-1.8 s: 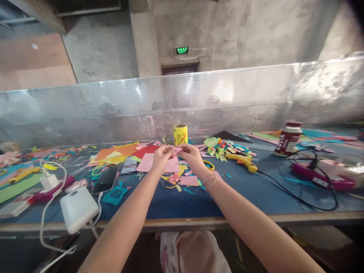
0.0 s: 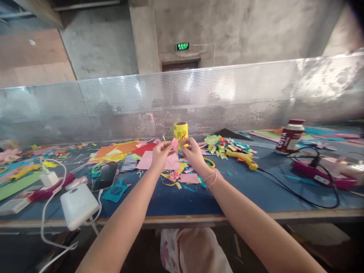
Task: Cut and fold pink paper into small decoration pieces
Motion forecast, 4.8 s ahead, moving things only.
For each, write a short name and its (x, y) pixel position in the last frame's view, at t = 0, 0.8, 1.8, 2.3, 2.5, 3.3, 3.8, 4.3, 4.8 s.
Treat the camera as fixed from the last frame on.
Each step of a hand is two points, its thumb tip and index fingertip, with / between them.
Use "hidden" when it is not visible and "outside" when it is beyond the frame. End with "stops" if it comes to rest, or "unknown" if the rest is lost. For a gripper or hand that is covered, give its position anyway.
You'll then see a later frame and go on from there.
small pink paper piece: (175, 144) (177, 147) (176, 148) (174, 147) (174, 147) (176, 148) (175, 149) stops
left hand: (174, 144)/(174, 144) (176, 145)/(175, 145) (176, 147)/(173, 147) (174, 146)/(171, 146) (174, 146)/(171, 146) (176, 147)/(174, 147) (178, 151)/(173, 149) (180, 152)/(177, 151) (176, 149)/(174, 154)
right hand: (180, 146)/(183, 145) (179, 146)/(181, 148) (177, 149)/(181, 149) (176, 151)/(175, 151) (176, 151)/(175, 152) (178, 149)/(178, 150) (177, 149)/(178, 150) (179, 149)/(181, 154) (175, 151)/(178, 153)

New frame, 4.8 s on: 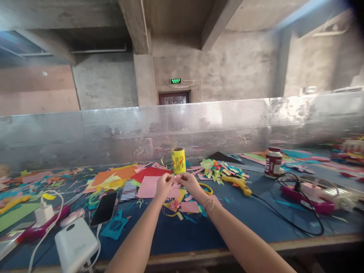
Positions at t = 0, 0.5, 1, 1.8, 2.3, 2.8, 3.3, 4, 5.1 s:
small pink paper piece: (176, 178) (175, 177) (178, 178) (169, 175) (165, 172) (163, 171) (165, 173) stops
red-handled scissors: hidden hidden hidden (191, 192) (192, 191) (185, 186) stops
left hand: (175, 176)/(174, 181) (176, 176)/(173, 174) (179, 178)/(177, 177) (170, 174)/(167, 176) (167, 172)/(164, 172) (164, 170)/(162, 172) (167, 171)/(165, 172) (166, 170)/(164, 172) (169, 172)/(167, 172)
right hand: (175, 177)/(177, 180) (180, 179)/(175, 177) (178, 174)/(179, 177) (191, 184)/(195, 180) (190, 190)/(194, 183) (177, 184)/(179, 183) (174, 185)/(176, 185) (174, 183)/(177, 186) (174, 181)/(176, 185)

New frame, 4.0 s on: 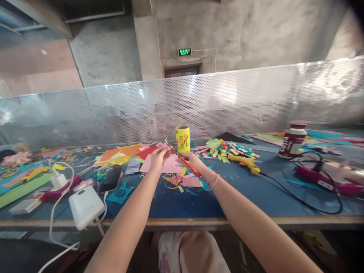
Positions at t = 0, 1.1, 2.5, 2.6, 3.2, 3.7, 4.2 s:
small pink paper piece: (168, 149) (170, 150) (172, 152) (172, 153) (179, 155) stops
red-handled scissors: (184, 161) (185, 161) (194, 171) stops
left hand: (168, 147)/(166, 149) (171, 149)/(169, 150) (171, 153)/(172, 151) (172, 153)/(174, 152) (181, 156)/(179, 154) (180, 155)/(177, 155) (179, 154)/(178, 155)
right hand: (176, 160)/(179, 163) (175, 158)/(178, 162) (192, 165)/(194, 163) (188, 160)/(189, 157) (181, 153)/(183, 155) (181, 155)/(179, 154) (181, 155)/(176, 155)

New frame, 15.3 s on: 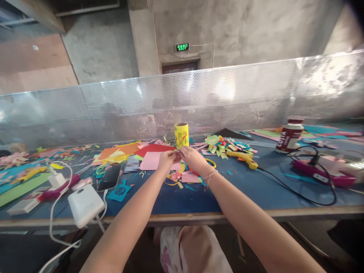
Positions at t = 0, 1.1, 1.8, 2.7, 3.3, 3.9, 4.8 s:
left hand: (180, 153)/(180, 153) (176, 150)/(176, 152) (180, 152)/(179, 152) (177, 150)/(177, 152) (177, 149)/(173, 148) (181, 152)/(179, 152) (181, 152)/(180, 151)

